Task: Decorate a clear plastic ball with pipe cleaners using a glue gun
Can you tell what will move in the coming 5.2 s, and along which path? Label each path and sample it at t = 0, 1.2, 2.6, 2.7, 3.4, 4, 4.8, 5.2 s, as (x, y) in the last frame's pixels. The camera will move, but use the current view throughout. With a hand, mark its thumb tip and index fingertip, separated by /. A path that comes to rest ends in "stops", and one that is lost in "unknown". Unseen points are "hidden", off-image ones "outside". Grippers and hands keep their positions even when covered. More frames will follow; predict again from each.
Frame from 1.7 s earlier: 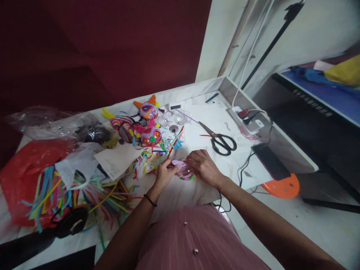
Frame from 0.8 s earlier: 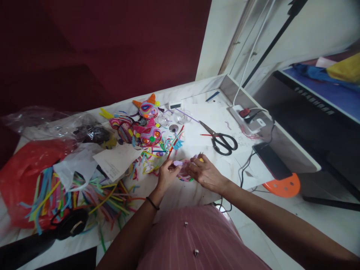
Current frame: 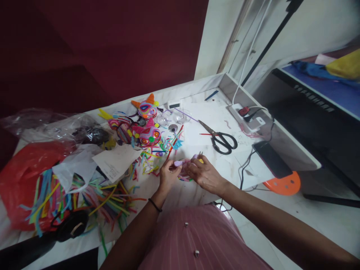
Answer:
yellow hot glue gun: (201, 160) (201, 160) (201, 160) (201, 160) (203, 168) (204, 167) (214, 165) (202, 177)
right hand: (187, 171)/(184, 168) (187, 173)/(183, 169) (200, 167)/(194, 164) (209, 166)/(204, 162) (210, 177)/(205, 167) (214, 176)/(208, 167) (230, 179)/(223, 162) (218, 193)/(207, 177)

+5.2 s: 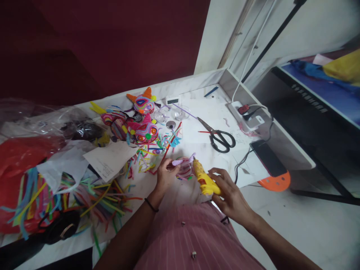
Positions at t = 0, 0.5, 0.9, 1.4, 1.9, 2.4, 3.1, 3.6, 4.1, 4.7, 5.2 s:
yellow hot glue gun: (205, 181) (198, 185) (196, 185) (195, 184) stops
right hand: (216, 192)/(206, 177) (209, 195)/(196, 181) (208, 196)/(195, 183) (206, 195)/(194, 184) (206, 196)/(194, 186) (205, 195)/(194, 187) (204, 193)/(195, 187) (205, 193)/(195, 186) stops

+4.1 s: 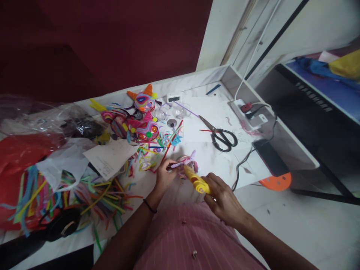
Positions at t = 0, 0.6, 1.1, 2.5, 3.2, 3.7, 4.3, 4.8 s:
yellow hot glue gun: (197, 182) (197, 182) (197, 182) (197, 183) (196, 184) (210, 174) stops
right hand: (208, 192)/(198, 185) (208, 192)/(197, 184) (208, 192)/(197, 184) (207, 192)/(197, 184) (206, 193)/(196, 186) (220, 185)/(213, 172) (211, 179)/(210, 168) (192, 164)/(193, 150)

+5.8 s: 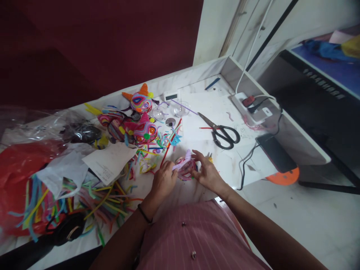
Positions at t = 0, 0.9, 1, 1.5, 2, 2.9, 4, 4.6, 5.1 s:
clear plastic ball decorated with pipe cleaners and lilac ears: (185, 168) (182, 171) (182, 171) (182, 172) (188, 171) (187, 171) (187, 172) (189, 177) (190, 179)
right hand: (191, 169)/(191, 151) (181, 168)/(180, 169) (180, 170)/(180, 169) (181, 170)/(179, 170) (202, 170)/(200, 162) (196, 174)/(195, 168) (196, 174)/(194, 171) (198, 174)/(195, 169) (206, 172)/(202, 169)

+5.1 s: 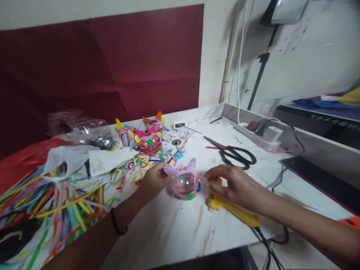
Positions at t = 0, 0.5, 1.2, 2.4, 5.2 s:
yellow hot glue gun: (224, 202) (224, 202) (219, 197) (229, 199) (228, 192)
left hand: (174, 177)/(172, 173) (172, 180)/(167, 170) (165, 177)/(159, 163) (179, 202)/(167, 167) (184, 201)/(169, 163)
right hand: (210, 183)/(205, 181) (211, 184)/(208, 182) (227, 207)/(221, 197) (242, 213)/(234, 197) unknown

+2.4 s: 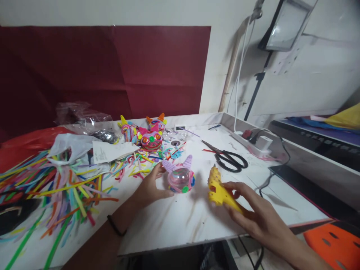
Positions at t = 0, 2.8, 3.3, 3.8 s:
left hand: (174, 194)/(165, 163) (179, 193)/(168, 160) (177, 199)/(170, 163) (155, 172)/(148, 160)

